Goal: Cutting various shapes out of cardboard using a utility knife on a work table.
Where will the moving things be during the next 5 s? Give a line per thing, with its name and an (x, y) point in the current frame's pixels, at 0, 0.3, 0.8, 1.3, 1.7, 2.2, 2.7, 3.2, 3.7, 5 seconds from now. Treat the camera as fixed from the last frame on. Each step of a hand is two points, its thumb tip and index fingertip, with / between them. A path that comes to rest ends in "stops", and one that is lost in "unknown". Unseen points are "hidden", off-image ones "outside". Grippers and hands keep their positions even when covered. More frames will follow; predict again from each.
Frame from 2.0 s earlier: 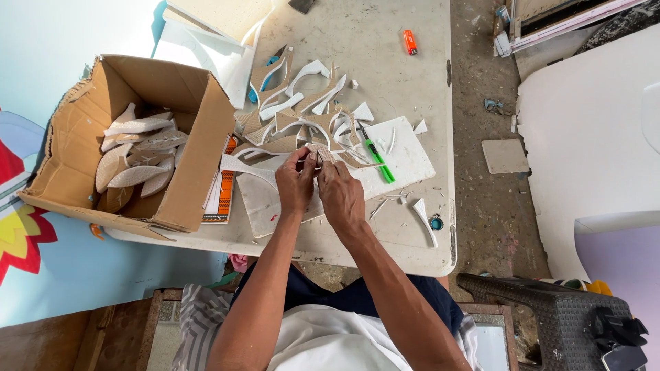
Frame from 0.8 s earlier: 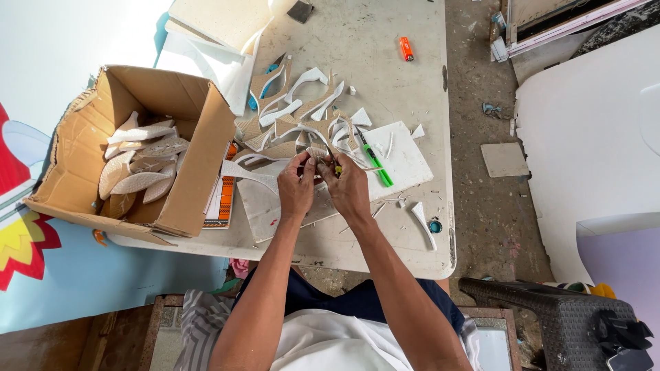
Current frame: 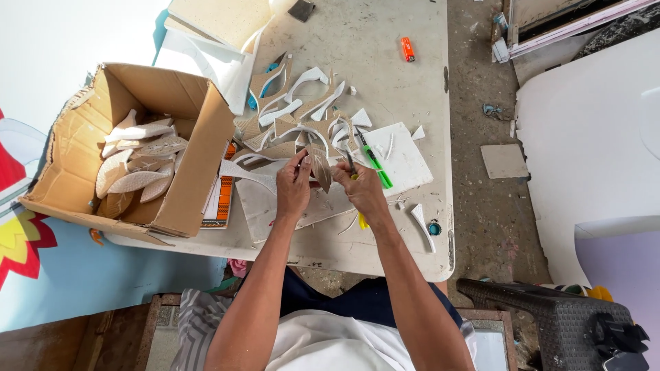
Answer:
yellow utility knife: (355, 179) (343, 176) (349, 174) (338, 173) (335, 172) (334, 171) (334, 173) (333, 176) (331, 173) hidden
left hand: (309, 160)/(311, 153) (322, 161)/(323, 157) stops
right hand: (329, 172)/(334, 173) (323, 168)/(324, 164) (343, 171)/(344, 162) (335, 173)/(331, 176) (335, 173)/(331, 177) (339, 175)/(334, 178) (337, 174)/(333, 179) (335, 181)/(330, 189) stops

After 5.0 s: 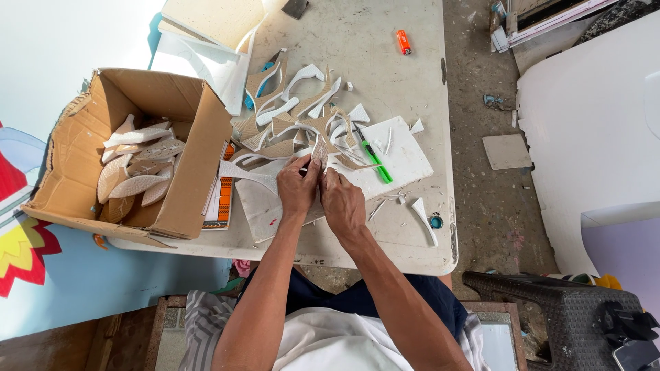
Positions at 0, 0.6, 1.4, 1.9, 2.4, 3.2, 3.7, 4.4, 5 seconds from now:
yellow utility knife: hidden hidden hidden hidden hidden (350, 160) (338, 166) (332, 169) (330, 169)
right hand: (324, 180)/(328, 181) (324, 179)/(328, 181) (325, 184)/(328, 181) (326, 184)/(328, 181) (327, 183)/(329, 181) (334, 155)/(334, 162) (340, 170)/(339, 161) (334, 174)/(334, 180) (335, 174)/(335, 182)

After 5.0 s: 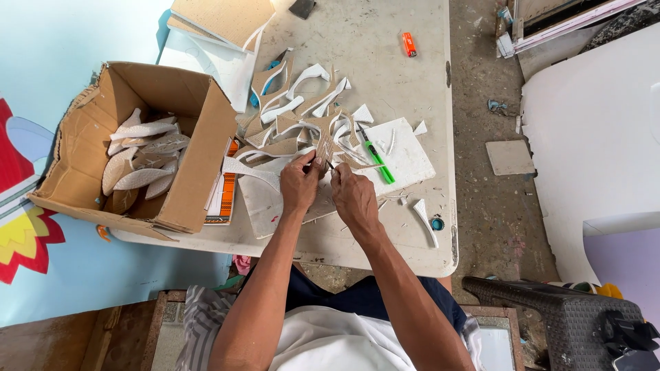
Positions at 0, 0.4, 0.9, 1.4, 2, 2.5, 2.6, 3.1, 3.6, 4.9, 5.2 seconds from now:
leaf-shaped cardboard piece: (323, 149) (323, 151) (322, 152) (321, 151) (321, 151) (319, 151) (321, 151) (321, 160) (315, 157) stops
yellow utility knife: (333, 169) (332, 168) (334, 172) hidden hidden hidden (344, 165) (350, 164) (338, 173) (331, 169) (331, 170)
left hand: (319, 159)/(316, 151) (318, 158)/(316, 152) (318, 158)/(315, 152) (318, 159)/(314, 155) (317, 159)/(315, 154) (317, 159)/(313, 154) (317, 157)/(314, 153) (323, 159)/(318, 147) (308, 153)/(307, 149) stops
right hand: (338, 174)/(338, 181) (336, 172)/(336, 179) (338, 177)/(336, 184) (335, 180)/(336, 186) (335, 183)/(336, 188) (338, 181)/(338, 184) (347, 178)/(346, 178) (337, 161)/(336, 163) (337, 174)/(332, 175) (332, 171)/(326, 169) (333, 174)/(327, 172)

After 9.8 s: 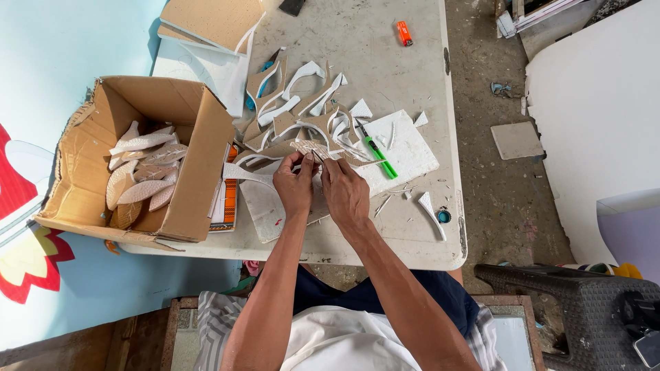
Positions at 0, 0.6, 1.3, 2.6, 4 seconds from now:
leaf-shaped cardboard piece: (311, 149) (312, 152) (314, 157) hidden (160, 162)
yellow utility knife: (321, 161) (319, 167) (347, 168) (361, 163) (365, 166)
brown cardboard sheet: (211, 21) (211, 21) (211, 21) (211, 21) outside
left hand: (310, 155)/(309, 155) (310, 155)/(309, 153) (304, 154)/(308, 155) (132, 147)/(99, 137) (238, 37)/(237, 43)
right hand: (328, 169)/(325, 171) (326, 174)/(327, 179) (329, 167)/(333, 162) (352, 168)/(348, 166) (350, 163)/(346, 163)

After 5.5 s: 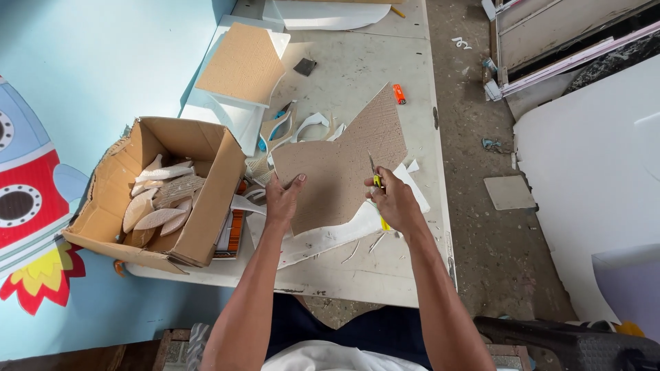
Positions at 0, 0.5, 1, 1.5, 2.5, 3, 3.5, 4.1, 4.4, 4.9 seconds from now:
yellow utility knife: (377, 182) (346, 149) (337, 150) (340, 162) (350, 218) (353, 236) (390, 209) (380, 188) (370, 171) (390, 180)
brown cardboard sheet: (328, 177) (327, 177) (321, 177) (319, 177) (323, 177) (312, 185) (302, 167) (305, 188) (300, 197) (310, 162)
angular cardboard offcut: hidden hidden hidden hidden hidden (380, 156) (380, 156) (380, 156) (378, 139) (376, 130)
left hand: (309, 167)/(296, 160) (306, 170)/(296, 166) (304, 168)/(294, 164) (303, 170)/(294, 165) (305, 170)/(294, 166) (308, 171)/(297, 166) (281, 175)/(275, 173) (277, 192)/(274, 184) (270, 203)/(266, 197) (285, 161)/(267, 163)
right hand: (374, 191)/(374, 170) (347, 155)/(346, 147) (339, 158)/(340, 156) (343, 173)/(345, 170) (354, 230)/(355, 224) (356, 248)/(358, 244) (390, 216)/(384, 221) (366, 194)/(370, 197) (362, 178)/(360, 176) (377, 182)/(375, 183)

